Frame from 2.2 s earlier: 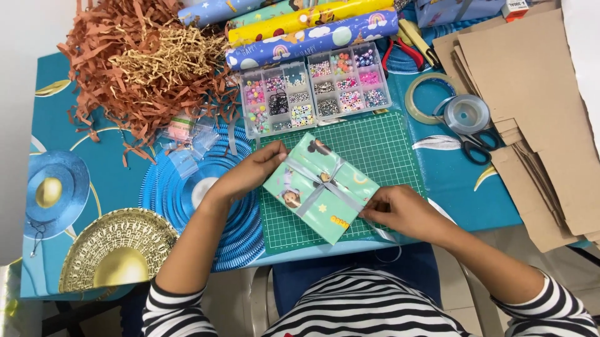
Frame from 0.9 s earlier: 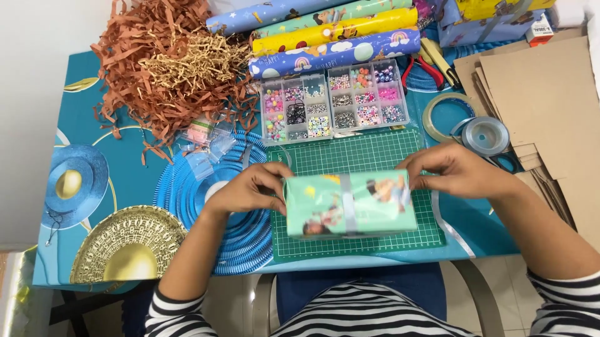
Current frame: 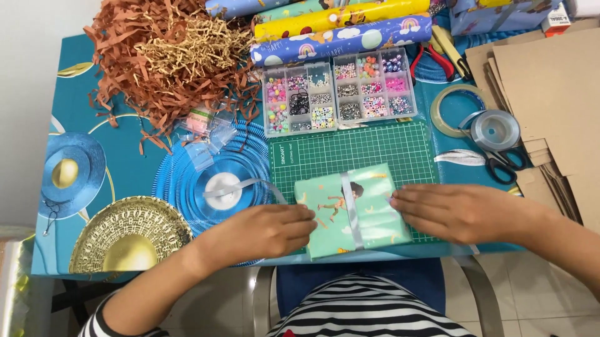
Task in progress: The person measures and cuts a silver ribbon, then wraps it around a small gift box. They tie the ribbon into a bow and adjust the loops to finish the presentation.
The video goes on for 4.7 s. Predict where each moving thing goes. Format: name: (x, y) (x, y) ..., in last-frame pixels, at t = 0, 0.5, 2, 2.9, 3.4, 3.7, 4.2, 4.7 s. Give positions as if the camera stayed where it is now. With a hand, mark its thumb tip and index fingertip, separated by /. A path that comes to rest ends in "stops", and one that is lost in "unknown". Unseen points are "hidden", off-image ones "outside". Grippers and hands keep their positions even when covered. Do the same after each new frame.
mint green wrapped gift box: (352, 212) (356, 204) (351, 201) (353, 201) (362, 198) (364, 198) (364, 194) (362, 191)
silver ribbon piece: (352, 210) (357, 202) (355, 193) (355, 186) (360, 188) (356, 172) (365, 188) (364, 180)
left hand: (308, 240)/(312, 231) (313, 213)/(315, 218) (353, 182)/(365, 175) (345, 172)/(351, 173) (369, 195)/(365, 184) (367, 185)/(362, 187) (370, 177)/(380, 173) (367, 174)/(365, 175)
right hand: (418, 219)/(398, 212) (391, 203)/(375, 204) (357, 202)/(362, 200) (358, 181)/(356, 177) (351, 176)/(358, 173) (356, 173)/(341, 160) (382, 170)/(388, 178) (383, 177)/(394, 176)

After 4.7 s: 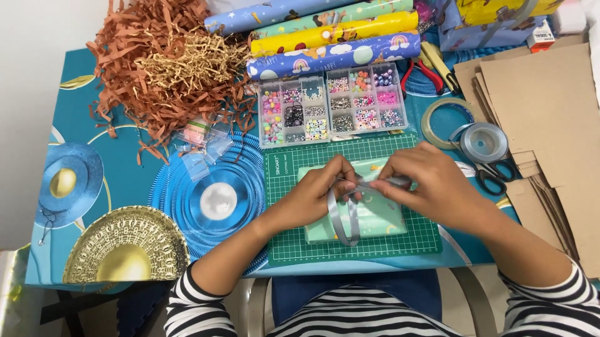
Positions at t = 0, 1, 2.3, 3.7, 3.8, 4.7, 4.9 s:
mint green wrapped gift box: (352, 201) (357, 201) (354, 199) (347, 184) stops
silver ribbon piece: (354, 190) (361, 196) (359, 186) (343, 185) (343, 184) stops
left hand: (357, 184)/(355, 186) (360, 193)/(364, 192) (357, 189)/(356, 200) (335, 187)/(331, 186) stops
right hand: (373, 187)/(383, 187) (372, 186)/(358, 176) (346, 148)/(347, 146) (381, 165)/(376, 152) (382, 171)/(374, 143) (384, 155)/(380, 159) (391, 155)/(367, 162)

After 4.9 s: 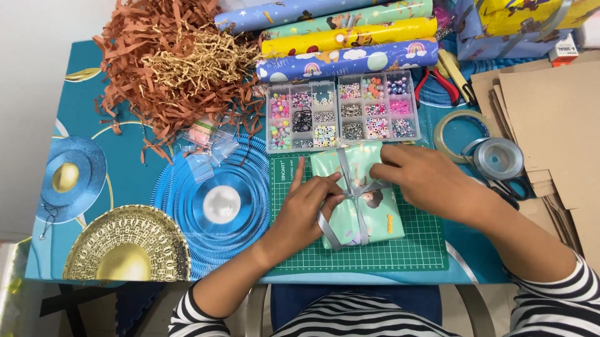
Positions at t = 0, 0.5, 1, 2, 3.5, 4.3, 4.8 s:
left hand: (343, 197)/(340, 198) (344, 194)/(347, 190) (335, 197)/(343, 194) (338, 213)/(341, 198) (326, 207)/(327, 205) (299, 231)/(325, 204) (338, 203)/(337, 195)
right hand: (400, 167)/(375, 173) (364, 177)/(362, 176) (383, 185)/(360, 191) (386, 187)/(359, 166) (395, 188)/(360, 197) (404, 189)/(358, 192) (403, 189)/(357, 194)

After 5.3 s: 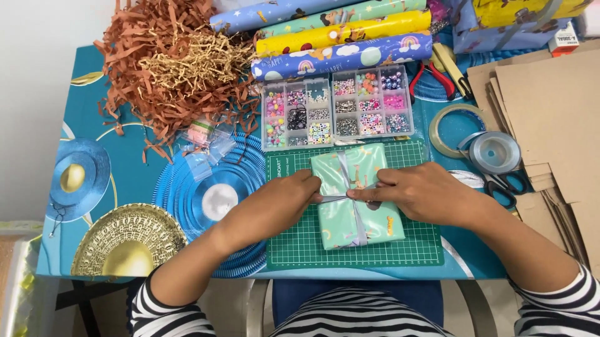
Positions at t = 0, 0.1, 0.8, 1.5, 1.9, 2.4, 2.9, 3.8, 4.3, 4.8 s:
silver ribbon piece: (349, 196) (349, 195) (347, 195) (350, 194) (353, 195) (356, 194) (354, 188) stops
left hand: (316, 200)/(314, 198) (319, 205)/(315, 207) (312, 210)/(305, 210) (344, 212)/(346, 212) (340, 212)/(345, 213) (344, 205)/(351, 206) (342, 191)/(346, 192) (345, 187)/(346, 189) (347, 192)/(350, 192) (340, 191)/(356, 182)
right hand: (382, 188)/(358, 199) (381, 188)/(357, 199) (381, 188)/(355, 197) (382, 186)/(362, 197) (390, 194)/(386, 191) (410, 192)/(407, 192) (405, 186)/(403, 190) (370, 183)/(373, 186) (361, 179)/(362, 177) (360, 178)/(361, 178)

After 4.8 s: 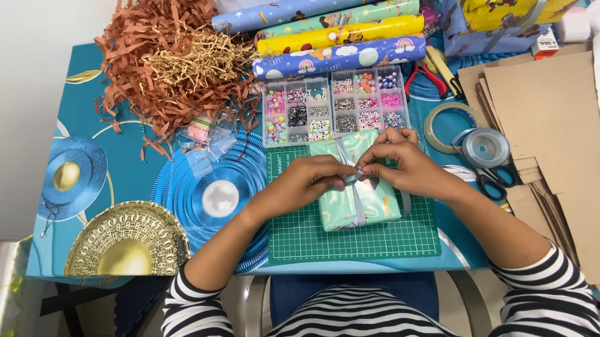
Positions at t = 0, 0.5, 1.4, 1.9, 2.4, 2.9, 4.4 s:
left hand: (342, 182)/(358, 173) (347, 183)/(348, 176) (317, 174)/(316, 173) (303, 172)/(312, 174) (353, 188)/(349, 190) (352, 180)/(350, 183) (353, 174)/(359, 162)

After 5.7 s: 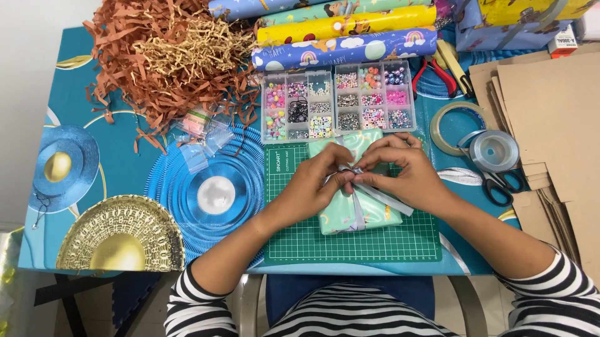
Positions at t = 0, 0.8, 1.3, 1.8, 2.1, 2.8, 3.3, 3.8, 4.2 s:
left hand: (349, 174)/(354, 164) (352, 175)/(356, 173) (350, 178)/(350, 183) (352, 177)/(342, 187) (352, 179)/(341, 189) (348, 182)/(343, 192) (333, 186)/(322, 190) (329, 182)/(323, 186) (329, 181)/(323, 182)
right hand: (356, 179)/(360, 167) (359, 180)/(359, 184) (362, 177)/(361, 178) (361, 170)/(354, 173) (358, 162)/(355, 174) (363, 172)/(359, 181) (377, 164)/(375, 158) (366, 176)/(360, 168) (369, 169)/(364, 160)

